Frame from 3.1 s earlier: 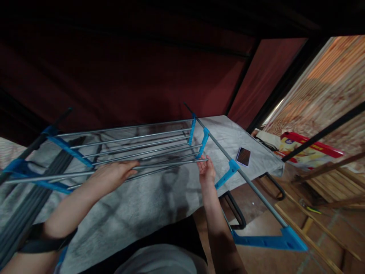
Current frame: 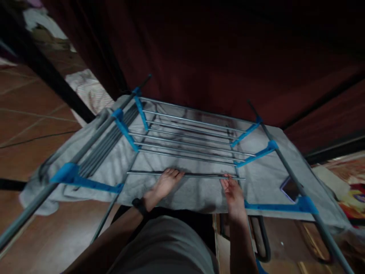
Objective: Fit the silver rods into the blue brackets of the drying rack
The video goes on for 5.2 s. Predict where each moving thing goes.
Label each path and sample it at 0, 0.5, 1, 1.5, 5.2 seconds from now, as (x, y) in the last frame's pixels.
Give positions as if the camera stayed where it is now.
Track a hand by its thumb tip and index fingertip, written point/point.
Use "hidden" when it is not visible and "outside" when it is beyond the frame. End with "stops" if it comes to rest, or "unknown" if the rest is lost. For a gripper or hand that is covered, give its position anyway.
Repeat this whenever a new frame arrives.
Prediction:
silver metal rod: (187, 175) (189, 174) (186, 174) (183, 172) (181, 167)
left hand: (173, 179)/(183, 174) (166, 175)/(176, 172) (167, 176)/(175, 169) (167, 173)/(171, 166) (166, 165)/(170, 164)

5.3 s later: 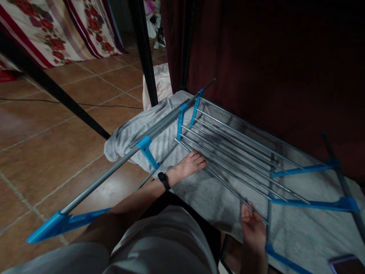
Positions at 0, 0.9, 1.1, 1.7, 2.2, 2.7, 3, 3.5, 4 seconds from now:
silver metal rod: (213, 173) (217, 172) (221, 173) (220, 176) (228, 173) (270, 178) (323, 182) (234, 172) (229, 182)
left hand: (201, 164)/(204, 164) (206, 163)/(211, 165) (205, 161)/(210, 163) (183, 153)/(186, 151) (182, 156)/(183, 153) (203, 170)/(204, 161) (206, 170)/(209, 165) (212, 171)/(214, 168) (197, 157)/(194, 158)
right hand: (252, 211)/(255, 208) (247, 202)/(250, 198) (249, 201)/(251, 197) (254, 196)/(254, 198) (255, 186)/(254, 183) (274, 182)/(267, 173) (292, 187)/(287, 176) (250, 190)/(246, 179) (236, 194)/(231, 183)

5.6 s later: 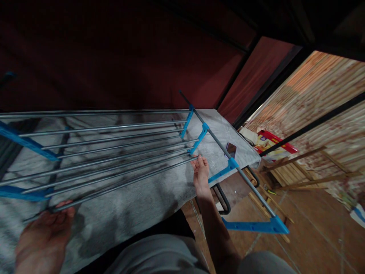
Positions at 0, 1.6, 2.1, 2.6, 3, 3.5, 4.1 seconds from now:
silver metal rod: (140, 178) (137, 179) (135, 180) (152, 163) (184, 134) (125, 155) (137, 183)
right hand: (200, 157)/(201, 159) (185, 160)/(187, 161) (181, 160)/(180, 160) (154, 161)/(154, 157) (170, 149)/(171, 139) (148, 165)/(140, 155) (150, 181)/(139, 178)

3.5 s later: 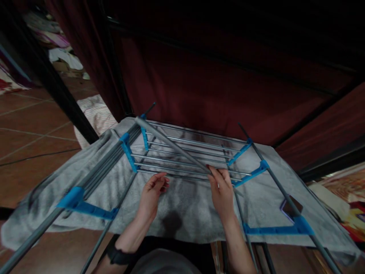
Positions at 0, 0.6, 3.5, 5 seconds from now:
silver metal rod: (197, 162) (191, 188) (187, 186) (190, 181)
left hand: (166, 178)/(165, 176) (153, 175)/(152, 176) unknown
right hand: (210, 177)/(206, 167) (197, 192)/(190, 184) (256, 203)/(255, 204) (233, 186)/(236, 186)

